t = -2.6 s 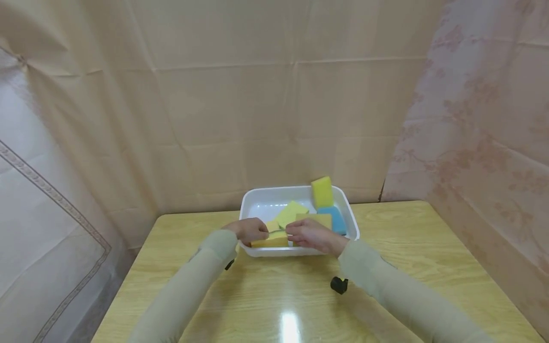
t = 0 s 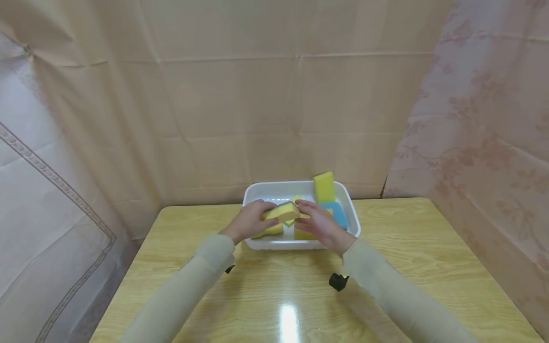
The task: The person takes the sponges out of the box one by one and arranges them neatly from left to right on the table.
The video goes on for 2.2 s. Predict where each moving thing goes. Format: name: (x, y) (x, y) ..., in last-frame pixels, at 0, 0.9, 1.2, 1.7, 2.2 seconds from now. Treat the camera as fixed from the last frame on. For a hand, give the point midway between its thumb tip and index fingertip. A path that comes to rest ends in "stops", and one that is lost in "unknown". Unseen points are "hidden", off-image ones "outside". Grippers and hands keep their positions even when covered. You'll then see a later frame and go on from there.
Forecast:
yellow sponge with grey scouring side: (281, 213) (290, 218) (286, 216) (276, 219) (259, 225)
left hand: (279, 215) (284, 215) (281, 215) (269, 214) (246, 215)
right hand: (297, 205) (293, 210) (291, 212) (284, 217) (269, 224)

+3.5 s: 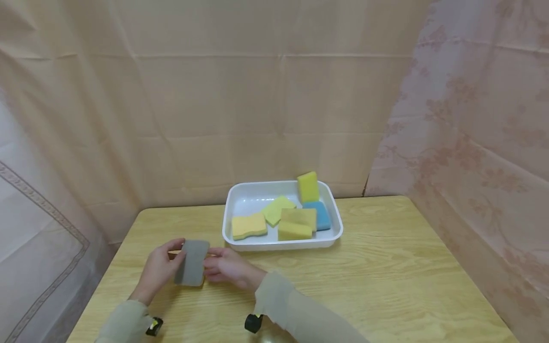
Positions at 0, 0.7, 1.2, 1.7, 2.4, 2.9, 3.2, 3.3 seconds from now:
yellow sponge with grey scouring side: (192, 263) (183, 280) (182, 280) (182, 280) (186, 279) (192, 278) stops
left hand: (185, 246) (179, 262) (178, 264) (179, 264) (183, 264) (195, 248) (216, 227) unknown
right hand: (204, 257) (194, 271) (192, 273) (192, 273) (196, 272) (211, 264) (221, 245) unknown

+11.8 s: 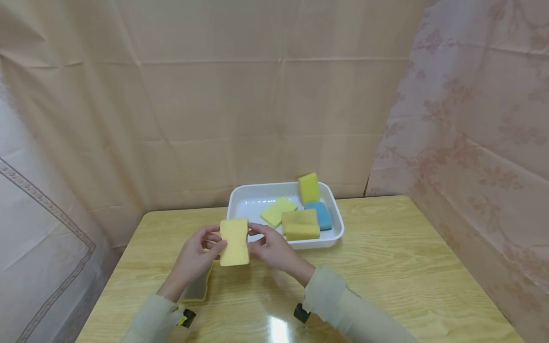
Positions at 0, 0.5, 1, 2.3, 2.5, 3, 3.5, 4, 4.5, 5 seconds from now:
wavy pale yellow sponge: (234, 242) (231, 254) (228, 263) (227, 274) (227, 274) (226, 275) (227, 276) stops
left hand: (225, 235) (220, 246) (218, 254) (218, 265) (218, 266) (217, 265) (218, 267) stops
right hand: (246, 234) (242, 245) (241, 253) (239, 265) (239, 265) (238, 268) stops

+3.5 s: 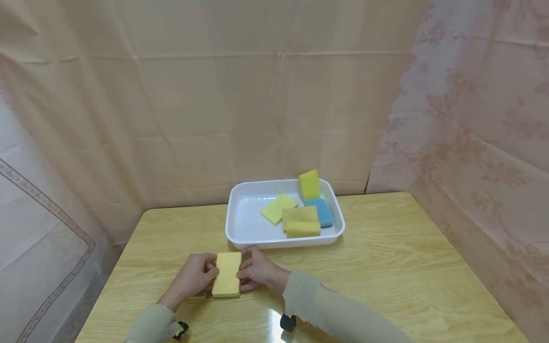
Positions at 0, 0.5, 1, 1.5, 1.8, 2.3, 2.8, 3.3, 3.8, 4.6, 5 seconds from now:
wavy pale yellow sponge: (227, 274) (230, 275) (231, 276) (231, 276) (231, 276) (234, 285) stops
left hand: (218, 265) (221, 265) (221, 265) (222, 266) (224, 265) (232, 259) (251, 250) (267, 243) (281, 236) (288, 233) (290, 227)
right hand: (240, 266) (241, 265) (242, 266) (242, 267) (241, 266) (244, 268) (262, 250) (287, 228) (306, 214) (313, 215) (318, 219)

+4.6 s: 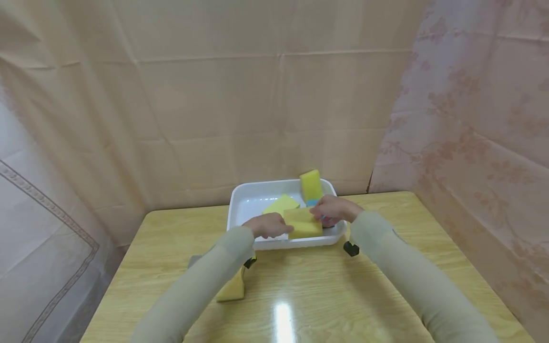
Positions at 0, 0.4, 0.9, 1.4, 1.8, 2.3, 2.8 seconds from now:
left hand: (289, 234) (291, 228) (293, 229) (295, 230) (294, 230) (293, 226) (289, 222)

